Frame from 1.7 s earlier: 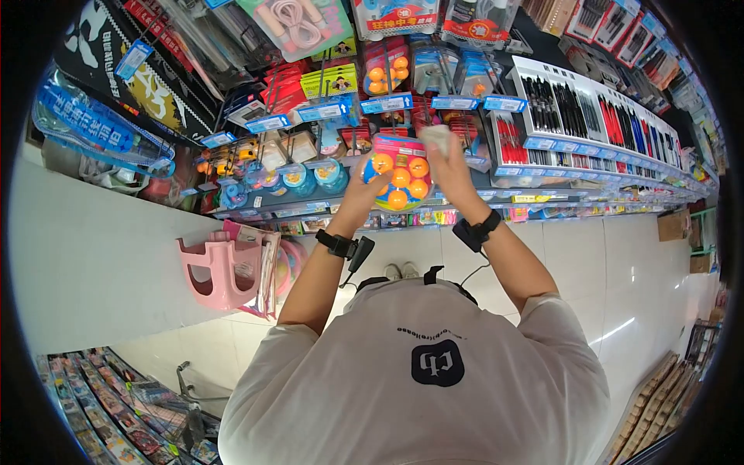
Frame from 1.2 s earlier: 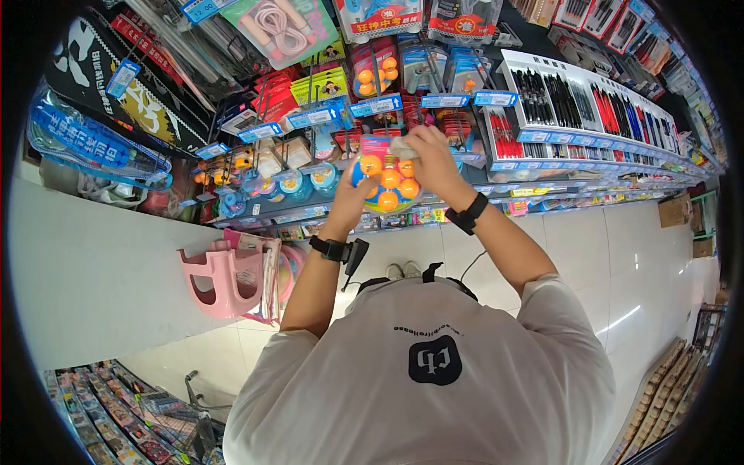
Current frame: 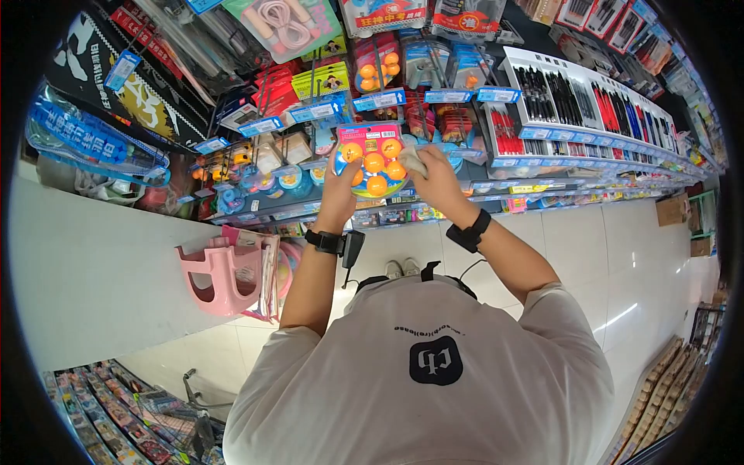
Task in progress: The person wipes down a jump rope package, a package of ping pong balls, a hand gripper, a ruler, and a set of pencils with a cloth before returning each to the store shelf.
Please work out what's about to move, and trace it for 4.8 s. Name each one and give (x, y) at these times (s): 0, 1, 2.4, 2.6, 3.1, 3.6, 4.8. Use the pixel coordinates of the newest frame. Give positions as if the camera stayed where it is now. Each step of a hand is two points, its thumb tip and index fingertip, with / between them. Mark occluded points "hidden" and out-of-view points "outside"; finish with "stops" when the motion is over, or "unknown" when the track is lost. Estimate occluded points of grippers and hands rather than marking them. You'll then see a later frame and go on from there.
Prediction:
pack of orange ping pong balls: (372, 160) (387, 164) (391, 161) (381, 162) (373, 156) (367, 155) (356, 145)
small beige cloth: (413, 162) (394, 150) (376, 173) (394, 158) (379, 179) stops
left hand: (363, 161)/(353, 142) (352, 148)/(374, 139) (349, 145)/(378, 138) (349, 146)/(371, 137) (337, 145)/(363, 137) (325, 147)/(354, 138) (314, 145)/(346, 131)
right hand: (418, 169)/(411, 153) (401, 162)/(397, 148) (395, 180)/(381, 166) (399, 173)/(394, 156) (391, 184)/(378, 175) (401, 182)/(385, 170) (396, 186)/(384, 177)

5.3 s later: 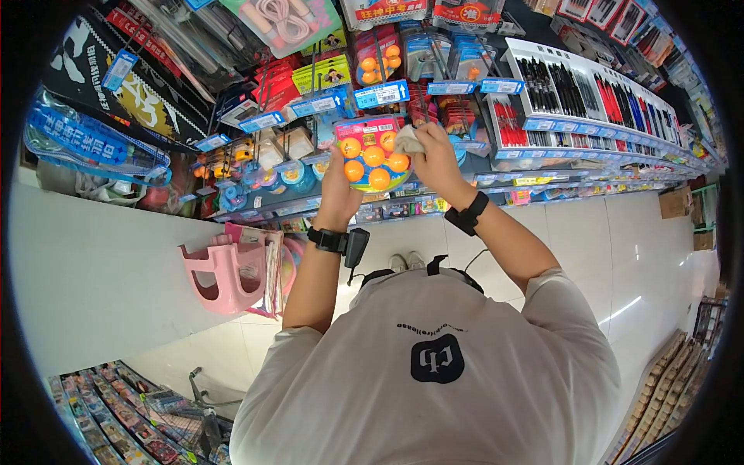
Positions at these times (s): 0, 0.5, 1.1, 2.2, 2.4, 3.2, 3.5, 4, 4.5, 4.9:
pack of orange ping pong balls: (372, 153) (371, 159) (395, 143) (388, 100) (389, 102) (380, 66) stops
small beige cloth: (408, 142) (398, 150) (426, 145) (426, 87) (430, 89) (419, 59) (422, 62) (458, 132) (480, 175) (484, 140)
left hand: (330, 144)/(356, 137) (361, 152)/(354, 137) (401, 167)/(390, 134) (377, 92)/(368, 91) (374, 90)/(369, 90) (372, 88)/(366, 103) (368, 90)/(376, 104) (352, 169)/(358, 176) (372, 198)/(377, 202) (400, 159)/(403, 156)
right hand: (418, 151)/(410, 134) (394, 157)/(397, 147) (414, 147)/(416, 135) (414, 95)/(419, 81) (416, 100)/(421, 84) (405, 58)/(422, 50) (409, 62)/(425, 57) (448, 140)/(459, 128) (478, 169)/(480, 165) (479, 139)/(479, 131)

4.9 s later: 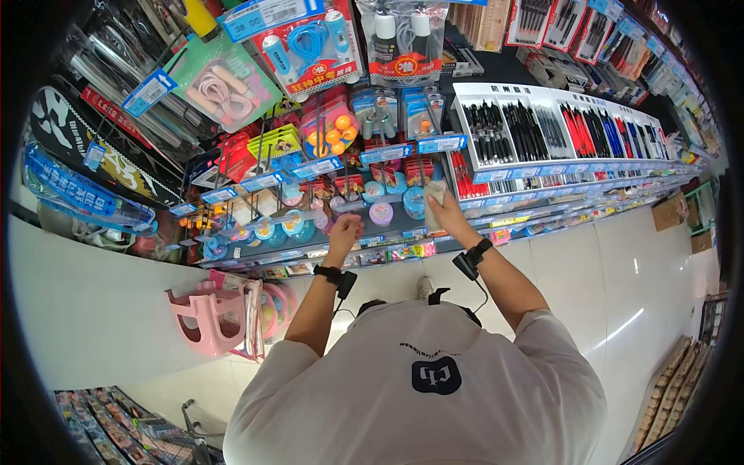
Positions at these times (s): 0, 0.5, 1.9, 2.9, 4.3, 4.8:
small beige cloth: (435, 198) (395, 143) (412, 150) (422, 205) (393, 206) (407, 208)
grey hand gripper in blue pack: (378, 115) (378, 115) (383, 143) (386, 217) (367, 218) (383, 219)
left hand: (354, 220)/(358, 217) (369, 160)/(363, 144) (378, 165)/(366, 150) (386, 232)/(371, 206) (370, 233)/(356, 205) (384, 233)/(374, 206)
right hand: (428, 197)/(430, 188) (391, 150)/(391, 134) (406, 157)/(406, 151) (417, 202)/(418, 191) (396, 215)/(391, 198) (406, 213)/(407, 201)

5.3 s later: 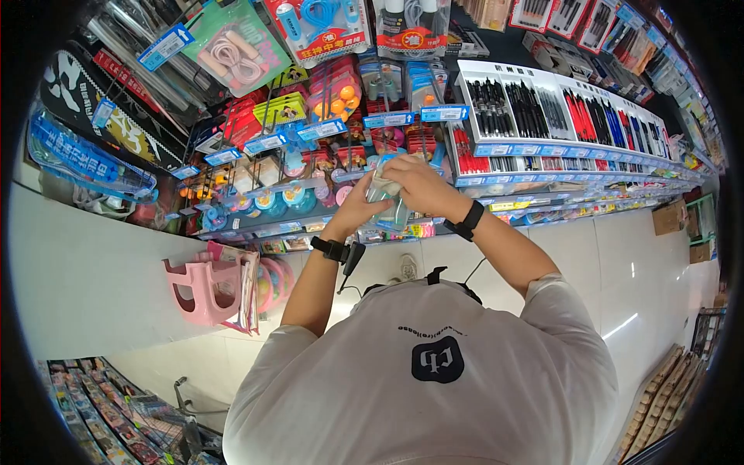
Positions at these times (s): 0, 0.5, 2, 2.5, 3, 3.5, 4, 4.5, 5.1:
small beige cloth: (382, 187) (396, 176) (395, 179) (409, 152) (419, 163) (382, 185) (381, 218) (395, 213) (414, 198)
grey hand gripper in blue pack: (391, 194) (385, 177) (379, 168) (390, 171) (387, 174) (392, 192) (392, 180) (384, 179) (382, 176)
left hand: (393, 204)/(385, 171) (387, 182)/(379, 159) (371, 165)/(370, 157) (380, 169)/(378, 159) (362, 166)/(374, 163) (378, 172)/(388, 168) (376, 178)/(384, 175) (359, 177)/(365, 172) (361, 175)/(368, 170)
right hand: (406, 186)/(388, 175) (413, 183)/(399, 168) (412, 182)/(396, 171) (407, 163)/(409, 153) (414, 176)/(415, 167) (399, 181)/(385, 174) (398, 216)/(384, 213) (412, 211)/(395, 206) (428, 202)/(410, 196)

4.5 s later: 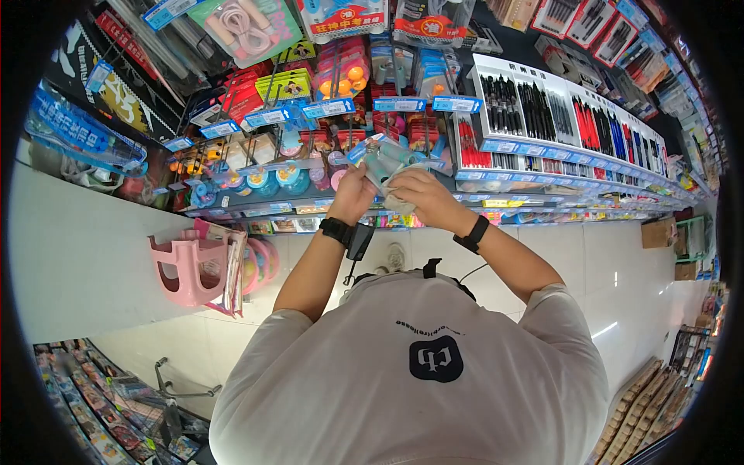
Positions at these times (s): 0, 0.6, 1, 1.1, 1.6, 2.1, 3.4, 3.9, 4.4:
small beige cloth: (399, 200) (419, 187) (416, 153) (421, 153) (408, 156) (394, 159) (390, 182) (413, 163) (396, 192)
grey hand gripper in blue pack: (387, 165) (386, 162) (395, 159) (397, 152) (396, 169) (405, 184) (396, 171) (389, 161) (392, 155)
left hand: (361, 161)/(368, 156) (364, 159)/(371, 154) (390, 156)/(387, 148) (392, 149)/(394, 144) (382, 165)/(381, 155) (405, 184)/(403, 164) (370, 155)/(394, 155) (362, 149)/(390, 146) (363, 147)/(389, 143)
right hand: (416, 200)/(399, 193) (433, 192)/(416, 184) (408, 162)/(414, 145) (402, 162)/(415, 144) (422, 164)/(406, 160) (402, 162)/(402, 146) (405, 189)/(393, 177) (420, 179)/(411, 170) (418, 193)/(405, 186)

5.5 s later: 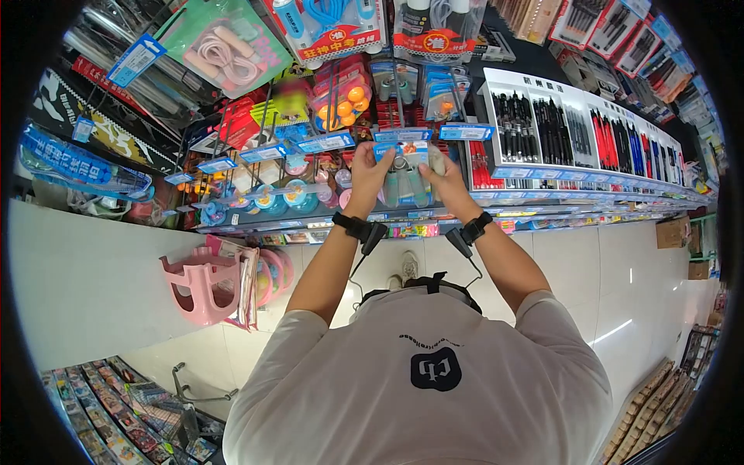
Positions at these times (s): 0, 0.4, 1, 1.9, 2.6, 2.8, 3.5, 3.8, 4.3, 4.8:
small beige cloth: (436, 160) (437, 150) (435, 131) (428, 133) (463, 205) (476, 223) (460, 157) (455, 147) (450, 121) (443, 132)
grey hand gripper in blue pack: (406, 172) (407, 153) (404, 138) (397, 90) stops
orange hand gripper in blue pack: (446, 95) (446, 95) (446, 95) (446, 95) (446, 95) (446, 95) (446, 95) (446, 95) (447, 97) (449, 116)
left hand: (393, 151)/(381, 144) (398, 136)/(382, 129) (389, 117)/(381, 110) (393, 128)/(380, 124) (343, 141)/(331, 128) (352, 159)/(343, 144) (426, 164)/(425, 149) (428, 144)/(423, 126) (425, 121)/(420, 97) (430, 118)/(427, 112)
right hand: (421, 167)/(421, 151) (419, 152)/(424, 143) (418, 134)/(423, 126) (414, 139)/(424, 132) (453, 211)/(456, 201) (467, 223)/(472, 213) (451, 167)/(460, 149) (448, 142)/(458, 128) (439, 131)/(447, 118) (445, 142)/(454, 128)

